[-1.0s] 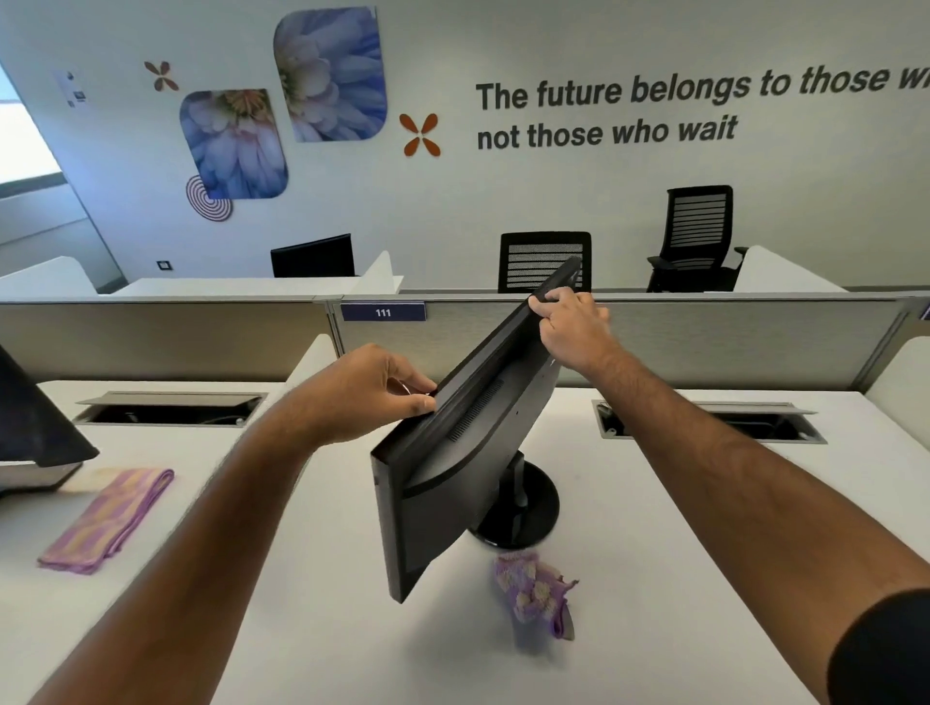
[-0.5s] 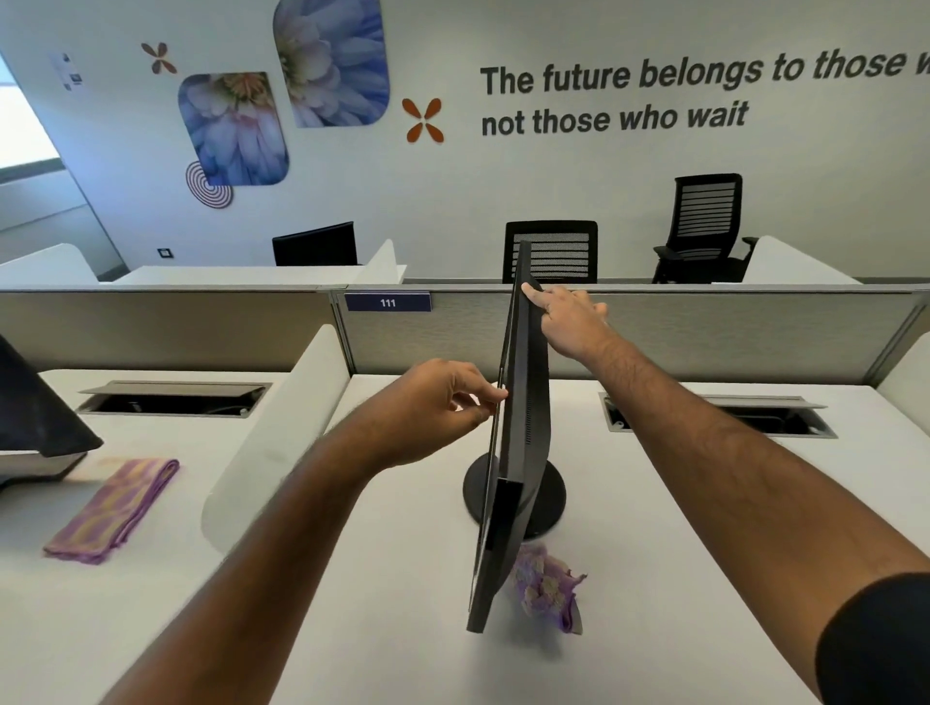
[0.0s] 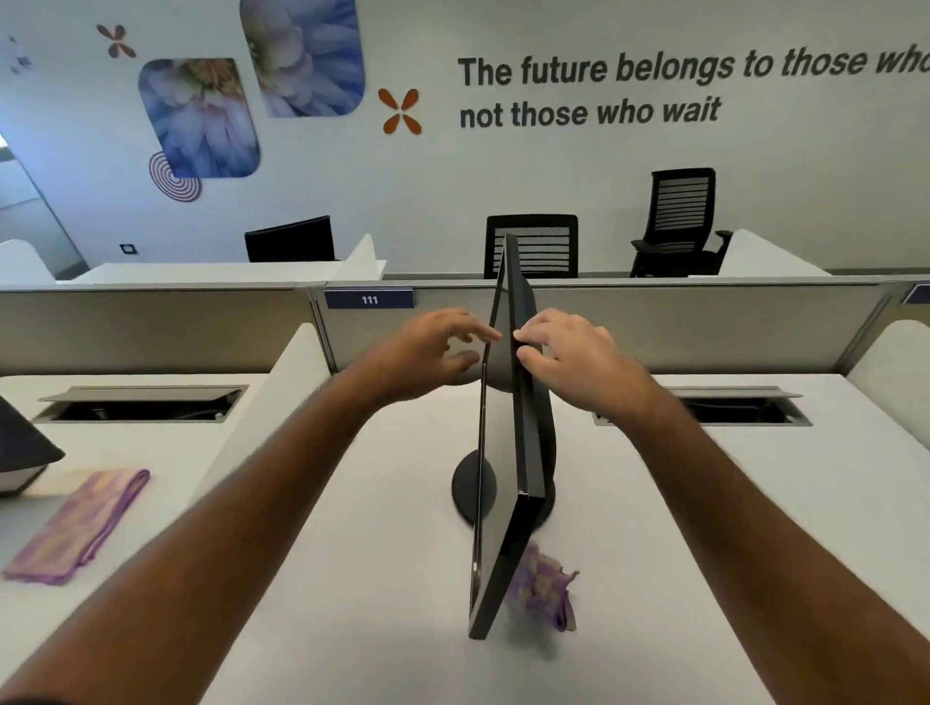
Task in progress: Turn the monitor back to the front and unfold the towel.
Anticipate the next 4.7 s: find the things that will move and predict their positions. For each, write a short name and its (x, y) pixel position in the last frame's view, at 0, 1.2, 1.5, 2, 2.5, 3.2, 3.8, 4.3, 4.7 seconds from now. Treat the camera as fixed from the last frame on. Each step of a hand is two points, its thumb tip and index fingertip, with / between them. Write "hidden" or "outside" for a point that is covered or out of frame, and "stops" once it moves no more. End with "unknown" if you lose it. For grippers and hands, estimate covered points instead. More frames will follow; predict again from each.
black computer monitor: (511, 436) (534, 435) (532, 415) (520, 403) (506, 395) (505, 398) (506, 382) stops
purple and beige patterned towel: (542, 587) (542, 587) (542, 587) (542, 587) (542, 587) (542, 587) (542, 587) (537, 580) (516, 573)
left hand: (473, 351)/(496, 333) (475, 301)/(513, 289) (463, 300)/(503, 291) (465, 314)/(495, 293) (459, 329)/(484, 296) (461, 350)/(479, 298) (471, 541)/(467, 487) (521, 574)/(515, 566) (487, 570)/(491, 571)
right hand: (519, 347)/(513, 341) (578, 399)/(565, 356) (626, 379)/(606, 355) (659, 347)/(635, 336) (658, 325)/(643, 315) (642, 337)/(633, 294) (547, 543)/(552, 528) (520, 590)/(535, 574) (519, 593)/(522, 554)

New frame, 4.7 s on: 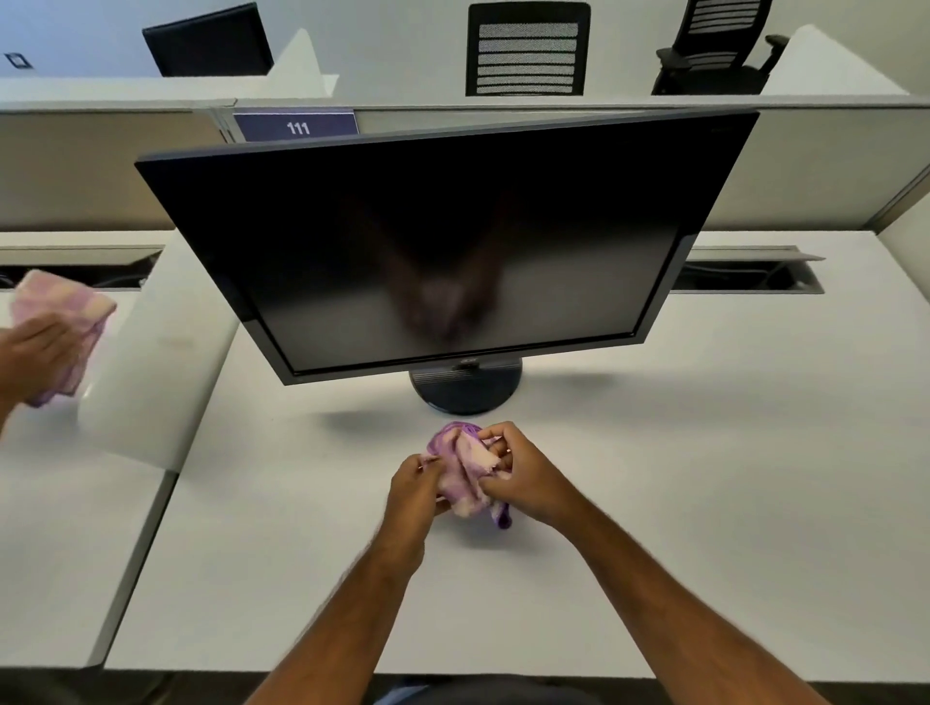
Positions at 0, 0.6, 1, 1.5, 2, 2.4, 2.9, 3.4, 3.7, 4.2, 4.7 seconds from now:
purple and beige patterned towel: (465, 470) (411, 452) (393, 465) (441, 451) (436, 504) (426, 502) (431, 505) (451, 507) (496, 503) (653, 492) (775, 499)
left hand: (441, 457)/(445, 457) (367, 413)/(384, 402) (365, 404)/(380, 404) (414, 468)/(425, 466) (372, 471)/(357, 449) (428, 506)/(412, 466) (403, 510)/(366, 470) (392, 493)/(380, 511) (448, 476)/(432, 476) (604, 455)/(580, 441) (715, 468)/(692, 444)
right hand: (472, 482)/(478, 443) (446, 422)/(445, 387) (419, 431)/(420, 439) (451, 355)/(454, 371) (504, 463)/(526, 472) (444, 489)/(442, 453) (461, 498)/(489, 447) (503, 475)/(520, 476) (544, 470)/(560, 466) (711, 472)/(729, 467) (839, 486)/(851, 480)

